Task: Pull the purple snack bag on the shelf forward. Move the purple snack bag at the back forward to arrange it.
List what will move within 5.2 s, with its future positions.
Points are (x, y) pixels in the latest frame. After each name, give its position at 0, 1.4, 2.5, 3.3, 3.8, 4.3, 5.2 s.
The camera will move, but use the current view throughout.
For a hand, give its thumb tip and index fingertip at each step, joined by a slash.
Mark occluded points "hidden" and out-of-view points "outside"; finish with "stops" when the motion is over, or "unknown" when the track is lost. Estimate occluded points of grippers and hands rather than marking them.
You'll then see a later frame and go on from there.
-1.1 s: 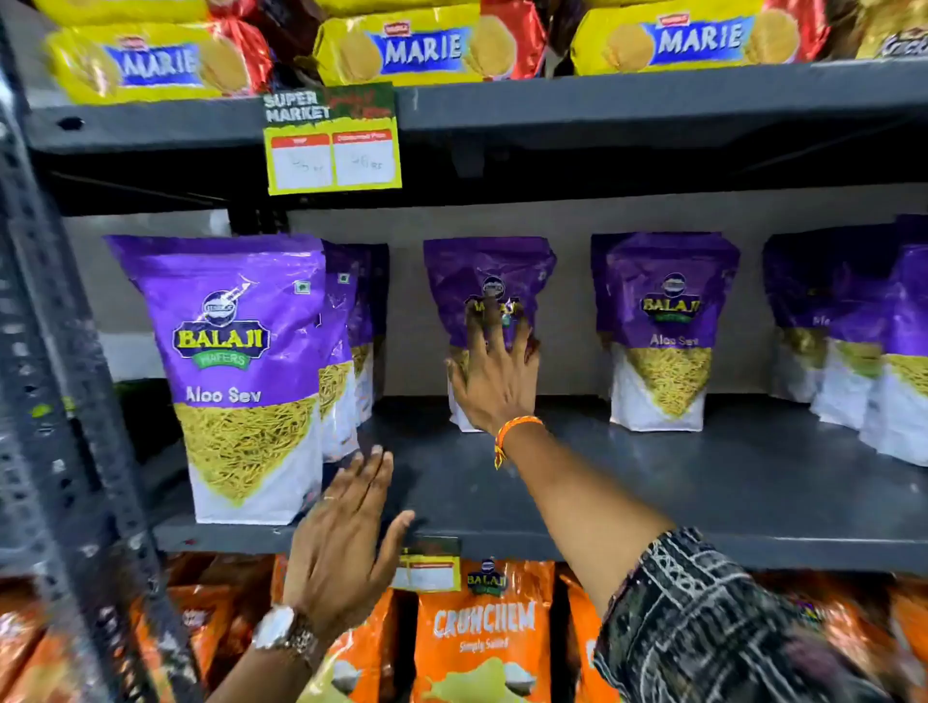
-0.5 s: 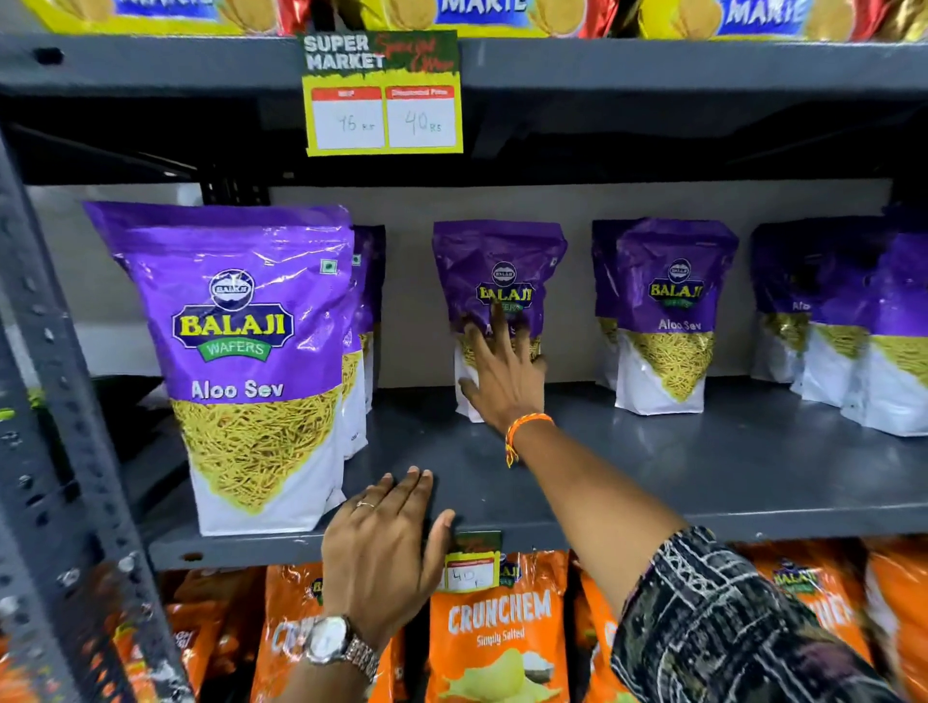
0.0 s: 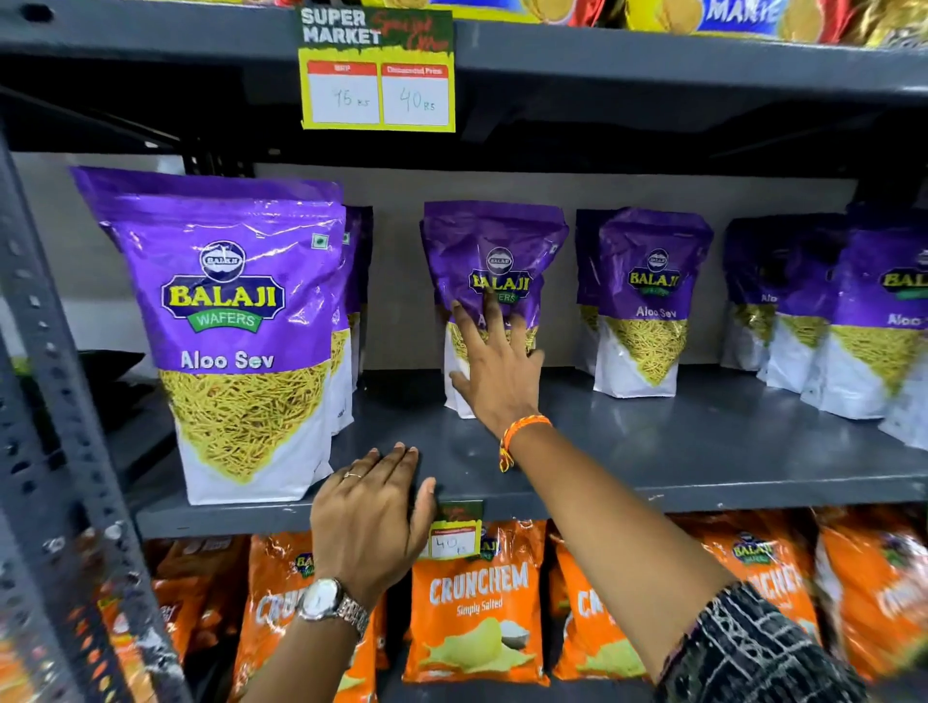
purple Balaji Aloo Sev bag: (494, 309) (511, 333) (537, 337) stops
purple Balaji Aloo Sev bag: (648, 303) (648, 303) (657, 301) (649, 304) (688, 312) (731, 326) (763, 334)
left hand: (425, 483)/(406, 470) (427, 483)/(407, 470) (683, 464)/(649, 423) (668, 473)/(630, 457) (668, 476)/(630, 463) (672, 475)/(632, 467) (675, 475)/(632, 466)
right hand: (457, 378)/(464, 306) (458, 433)/(474, 332) (629, 315)/(657, 268) (624, 342)/(644, 286) (660, 360)/(687, 288) (699, 381)/(736, 296) (729, 399)/(775, 301)

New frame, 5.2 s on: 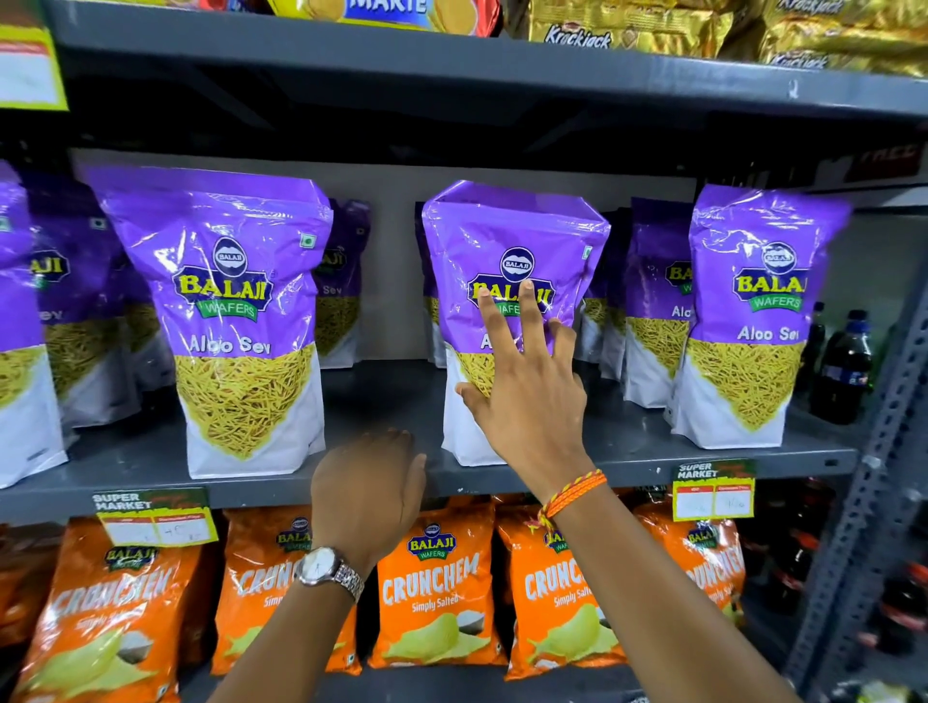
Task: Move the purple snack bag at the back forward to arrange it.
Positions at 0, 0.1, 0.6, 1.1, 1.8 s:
purple Balaji Aloo Sev bag: (509, 323) (509, 324) (524, 334) (512, 330) (507, 324)
right hand: (460, 386)/(488, 289) (460, 387)/(490, 289) (466, 404)/(504, 305) (460, 394)/(495, 301) (457, 389)/(493, 303)

